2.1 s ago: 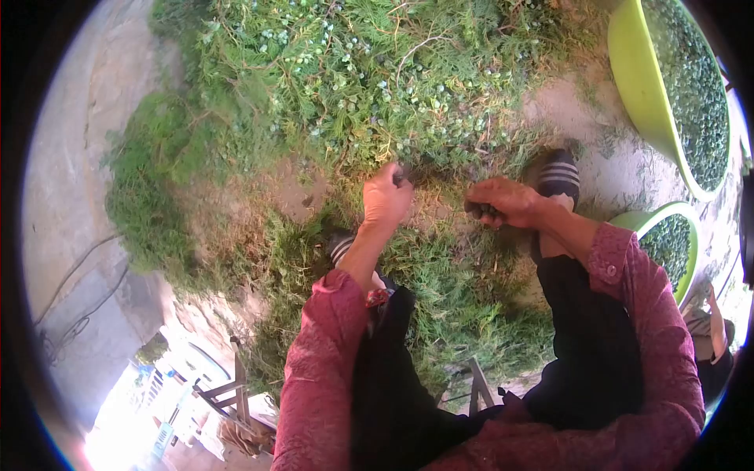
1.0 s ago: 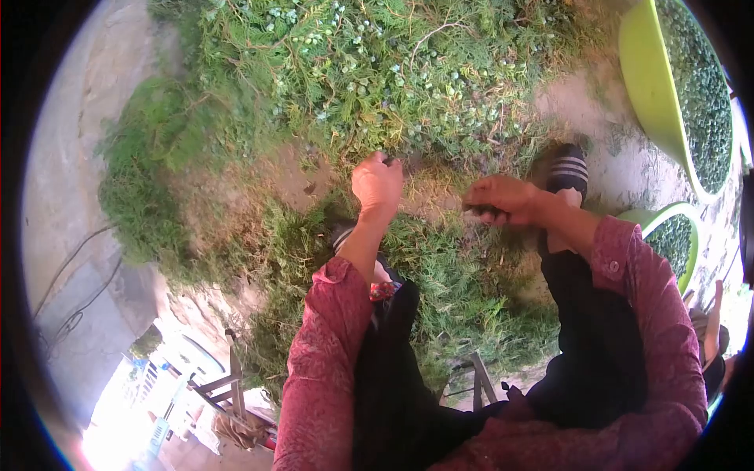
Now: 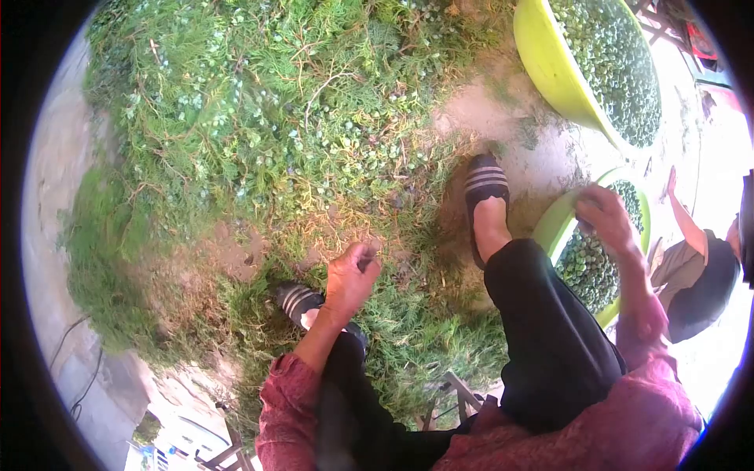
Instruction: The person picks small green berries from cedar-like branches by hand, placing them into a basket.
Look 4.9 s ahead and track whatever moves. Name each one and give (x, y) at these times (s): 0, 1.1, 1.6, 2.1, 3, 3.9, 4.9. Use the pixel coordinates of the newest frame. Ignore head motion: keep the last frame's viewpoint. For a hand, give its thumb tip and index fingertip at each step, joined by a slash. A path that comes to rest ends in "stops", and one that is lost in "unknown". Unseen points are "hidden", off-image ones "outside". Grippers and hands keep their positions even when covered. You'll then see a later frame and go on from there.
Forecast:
left hand: (377, 261)/(373, 254) (406, 296)/(408, 260) (412, 282)/(404, 247) (418, 262)/(405, 239) (412, 239)/(384, 210) (393, 262)/(382, 246) (389, 221)/(386, 212)
right hand: (580, 205)/(571, 204) (421, 158)/(421, 144) (441, 187)/(439, 187) (431, 173)/(436, 168) (410, 210)/(406, 211) (406, 213)/(404, 207) (403, 210)/(404, 202)

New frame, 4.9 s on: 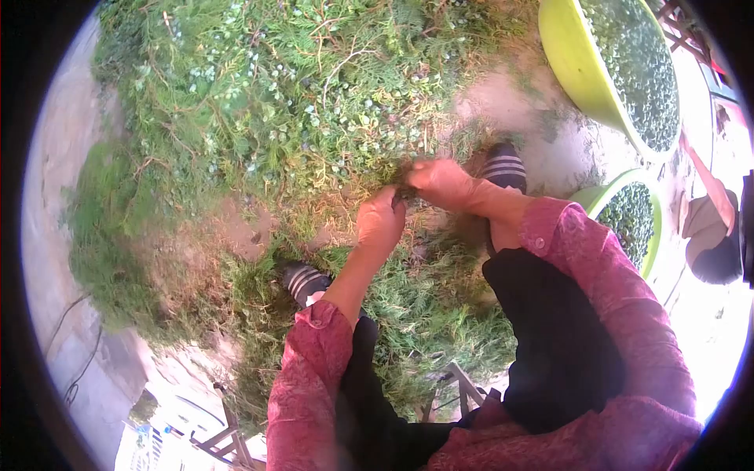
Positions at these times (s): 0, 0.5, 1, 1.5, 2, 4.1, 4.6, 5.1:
left hand: (405, 204)/(402, 195) (406, 203)/(402, 195) (390, 211)/(383, 204) (411, 205)/(401, 194) (426, 220)/(421, 207) (392, 250)/(387, 246) (323, 295)/(323, 291) (334, 287)/(333, 283)
right hand: (420, 193)/(421, 186) (433, 180)/(432, 180) (423, 174)/(425, 163) (428, 183)/(422, 186) (435, 154)/(439, 146) (604, 219)/(600, 212) (452, 163)/(452, 138) (416, 159)/(413, 136)

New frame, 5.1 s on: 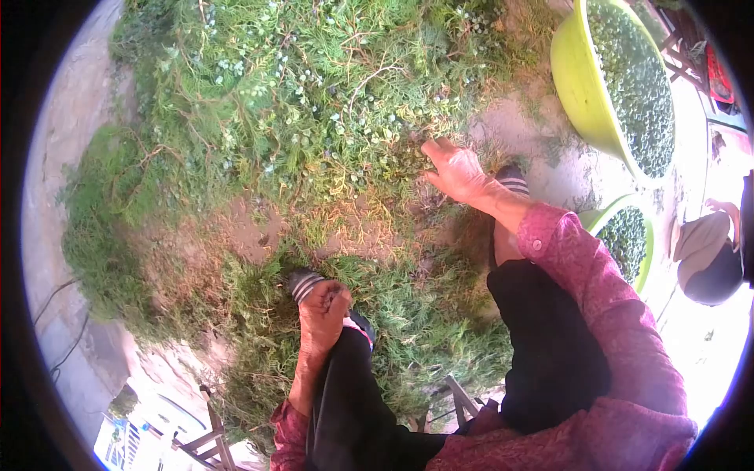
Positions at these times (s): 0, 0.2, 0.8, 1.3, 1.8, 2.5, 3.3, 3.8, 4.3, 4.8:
handful of green berries: hidden hidden (464, 166) (455, 176) (446, 186) (470, 220) (463, 226) (457, 232) (452, 234) (445, 234)
left hand: (348, 293)/(346, 289) (352, 291)/(351, 288) (368, 280)/(364, 279) (364, 285)/(361, 283) (365, 280)/(361, 279) (440, 243)/(440, 236) (412, 200)/(402, 200) (452, 240)/(441, 223) (405, 264)/(402, 237) (409, 211)/(402, 205)
right hand: (432, 175)/(431, 153) (434, 174)/(430, 153) (470, 136)/(446, 155) (413, 186)/(415, 178) (440, 198)/(438, 193) (468, 238)/(463, 235) (456, 242)/(456, 244) (450, 211)/(447, 224) (438, 221)/(444, 234) (431, 223)/(441, 233)

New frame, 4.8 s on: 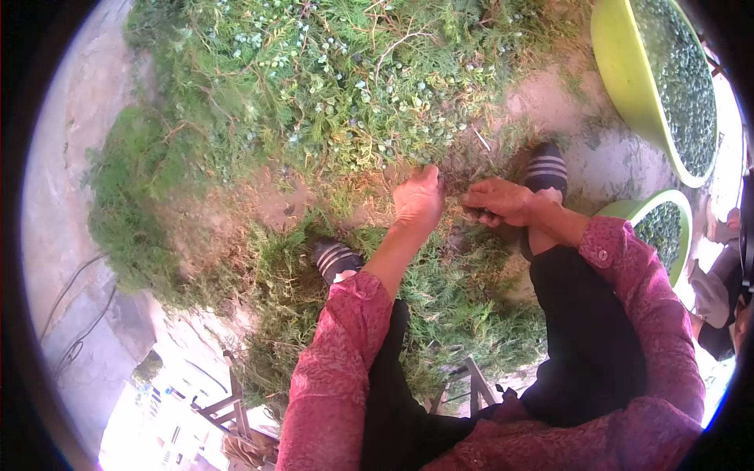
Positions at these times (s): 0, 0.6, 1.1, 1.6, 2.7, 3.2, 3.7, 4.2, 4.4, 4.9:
handful of green berries: (476, 211) (486, 198) (483, 172) hidden (470, 203) (470, 203) (460, 189) (469, 196) (466, 189) (477, 197)
left hand: (439, 184)/(432, 177) (434, 162)/(428, 160) (423, 188)/(420, 181) (428, 174)/(425, 166) (391, 176)/(385, 172) (391, 164)/(384, 160) (436, 189)/(423, 181) (406, 165)/(398, 163) (462, 200)/(448, 182) (425, 205)/(430, 168)
right hand: (461, 198)/(471, 210) (474, 179)/(477, 191) (472, 178)/(478, 176) (473, 189)/(468, 189) (456, 187)/(458, 199) (459, 186)/(460, 200) (452, 170)/(447, 183) (456, 175)/(454, 192) (456, 165)/(448, 184) (464, 179)/(464, 193)

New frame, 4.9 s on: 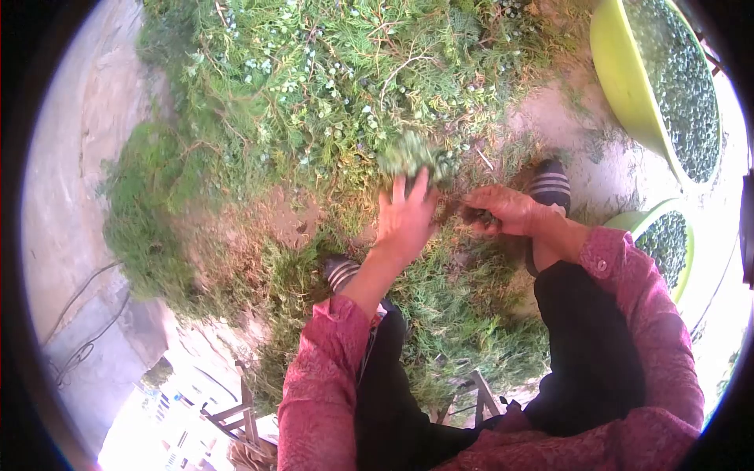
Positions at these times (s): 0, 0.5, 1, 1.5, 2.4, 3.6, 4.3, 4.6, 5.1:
small cedar sprig with berries: hidden hidden hidden hidden (380, 221) outside outside outside hidden
left hand: (430, 224)/(434, 189) (399, 224)/(390, 215) (392, 208)/(389, 201) (387, 213)/(379, 216) (382, 233)/(391, 225) outside outside outside outside

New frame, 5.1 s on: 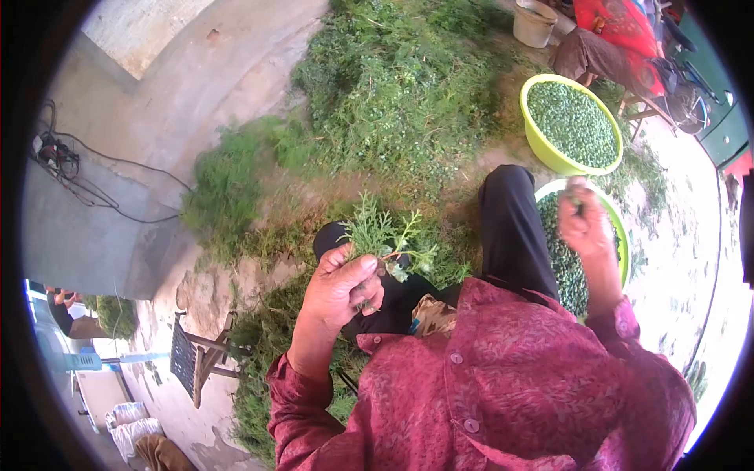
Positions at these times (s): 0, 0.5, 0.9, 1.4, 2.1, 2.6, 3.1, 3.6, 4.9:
small cedar sprig with berries: (384, 237) (414, 236) (420, 250) (421, 249) (390, 243) (366, 242) (399, 242) (415, 282) hidden
left hand: (368, 260)/(372, 262) (397, 250)/(405, 259) (404, 267)/(411, 274) (415, 267)/(419, 271) (379, 261)/(382, 271) (360, 260)/(367, 272) (391, 268)/(398, 265) (408, 297)/(412, 303) (369, 211)/(360, 205)
right hand: (576, 192)/(575, 191) (540, 215)/(536, 206) (457, 255)/(453, 255) (438, 248)/(419, 247) (464, 255)/(439, 258) (476, 248)/(465, 250) (410, 269)/(406, 278) (416, 252)/(407, 257) (460, 175)/(459, 173)

